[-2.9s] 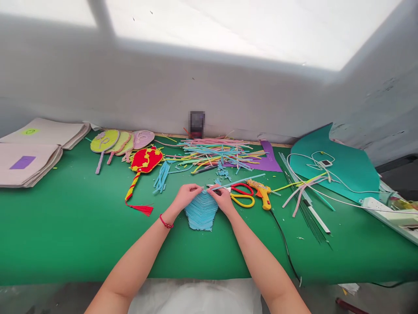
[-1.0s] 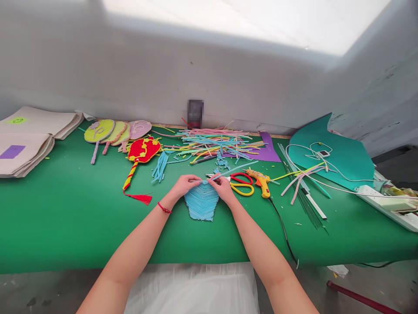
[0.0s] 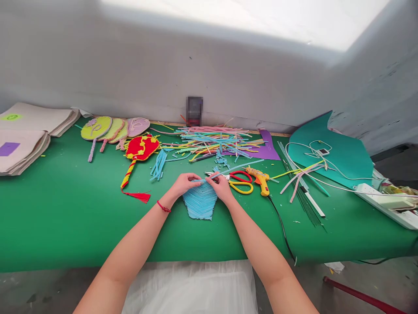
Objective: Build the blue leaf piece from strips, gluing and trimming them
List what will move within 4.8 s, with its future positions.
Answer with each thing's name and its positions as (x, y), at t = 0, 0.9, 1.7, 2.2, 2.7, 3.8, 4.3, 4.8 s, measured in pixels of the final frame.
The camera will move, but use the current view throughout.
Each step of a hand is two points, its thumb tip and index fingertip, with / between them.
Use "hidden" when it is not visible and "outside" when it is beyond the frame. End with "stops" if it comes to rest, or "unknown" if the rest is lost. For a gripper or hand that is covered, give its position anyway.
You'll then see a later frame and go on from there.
blue leaf piece: (199, 201) (200, 200) (198, 199) (194, 193) (198, 199) (202, 205) (201, 206) (192, 190)
long blue pipe cleaner strip: (230, 169) (230, 170) (230, 171) (217, 164) (232, 175) (231, 178) (227, 177) (214, 160)
red and yellow scissors: (235, 181) (235, 181) (231, 179) (240, 191) (244, 198) (235, 194) (235, 195) (240, 195)
left hand: (203, 184)/(202, 181) (203, 182)/(202, 181) (200, 181)/(198, 181) (195, 176)/(193, 176) (201, 181)/(199, 181) (204, 186)/(203, 186) (203, 186)/(203, 186) (192, 173)/(189, 173)
right hand: (206, 178)/(209, 180) (206, 179)/(209, 180) (238, 186)/(235, 178) (240, 196)/(247, 193) (243, 210)/(245, 203) (231, 204)/(238, 202) (231, 203)/(239, 201) (236, 205)/(246, 203)

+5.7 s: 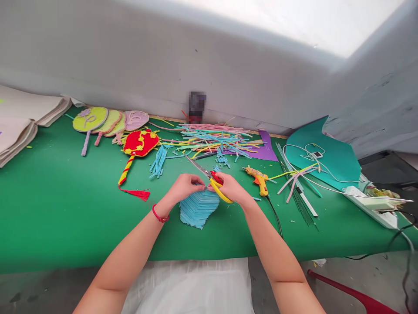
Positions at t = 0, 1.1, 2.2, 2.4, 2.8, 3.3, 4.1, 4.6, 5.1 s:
blue leaf piece: (199, 208) (200, 169) (199, 179) (199, 178) (194, 175) (184, 171) (196, 178) stops
long blue pipe cleaner strip: (245, 195) hidden hidden hidden (220, 177) (223, 171) (232, 179) (232, 182) (236, 185)
red and yellow scissors: (213, 180) (219, 167) (219, 168) (220, 168) (227, 167) (234, 198) (231, 193) stops
left hand: (204, 187)/(205, 188) (213, 177)/(212, 171) (208, 176)/(205, 173) (207, 176)/(205, 174) (202, 171)/(199, 170) (190, 164)/(185, 162) (204, 173)/(202, 173) stops
right hand: (207, 190)/(215, 186) (208, 176)/(217, 171) (210, 176)/(219, 174) (210, 175)/(218, 173) (218, 172)/(226, 173) (229, 203)/(236, 207) (225, 198)/(233, 202) (224, 201)/(233, 203) (224, 201)/(234, 202)

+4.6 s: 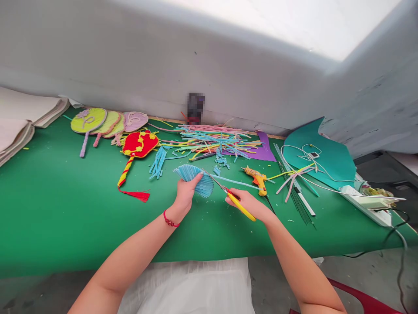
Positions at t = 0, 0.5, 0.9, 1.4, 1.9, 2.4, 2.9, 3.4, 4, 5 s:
long blue pipe cleaner strip: (233, 181) (236, 184) (237, 185) (237, 188) (232, 182) (232, 183) (252, 192) stops
red and yellow scissors: (229, 194) (230, 194) (229, 194) (227, 194) (226, 195) (225, 195) (225, 188) (220, 187) (226, 177) (235, 183)
right hand: (224, 201)/(233, 203) (224, 201)/(233, 202) (223, 200)/(232, 202) (223, 202)/(228, 203) (221, 198)/(230, 204) (219, 200)/(229, 205) (218, 194)/(230, 198) (219, 192)/(224, 191) (224, 177)/(224, 178) (209, 175)/(208, 178)

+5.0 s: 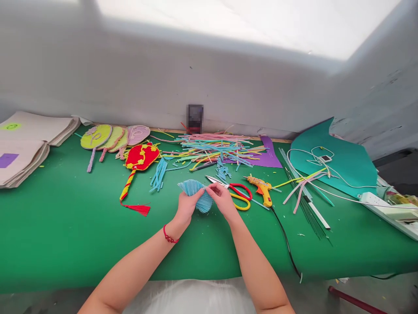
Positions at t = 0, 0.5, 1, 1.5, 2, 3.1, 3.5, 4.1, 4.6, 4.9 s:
blue leaf piece: (197, 194) (198, 193) (208, 202) (203, 216) (197, 223) (197, 219) (199, 214) stops
right hand: (207, 188)/(207, 190) (207, 188)/(208, 190) (220, 189)/(220, 190) (209, 196)/(210, 197) (202, 201)/(203, 202) (204, 198)/(204, 199) stops

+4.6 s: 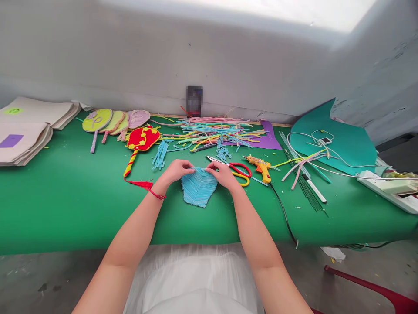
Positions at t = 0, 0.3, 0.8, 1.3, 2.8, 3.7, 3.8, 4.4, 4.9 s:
orange hot glue gun: (263, 166) (263, 166) (263, 166) (263, 166) (263, 166) (265, 156) (265, 153) (226, 158) (224, 162)
right hand: (206, 169)/(207, 171) (205, 171)/(205, 172) (202, 176)/(203, 177) (207, 172)/(207, 173) (225, 162)/(222, 158) (267, 161)/(268, 163) (267, 159)/(268, 161) (220, 166)/(231, 162) (221, 173)/(230, 166)

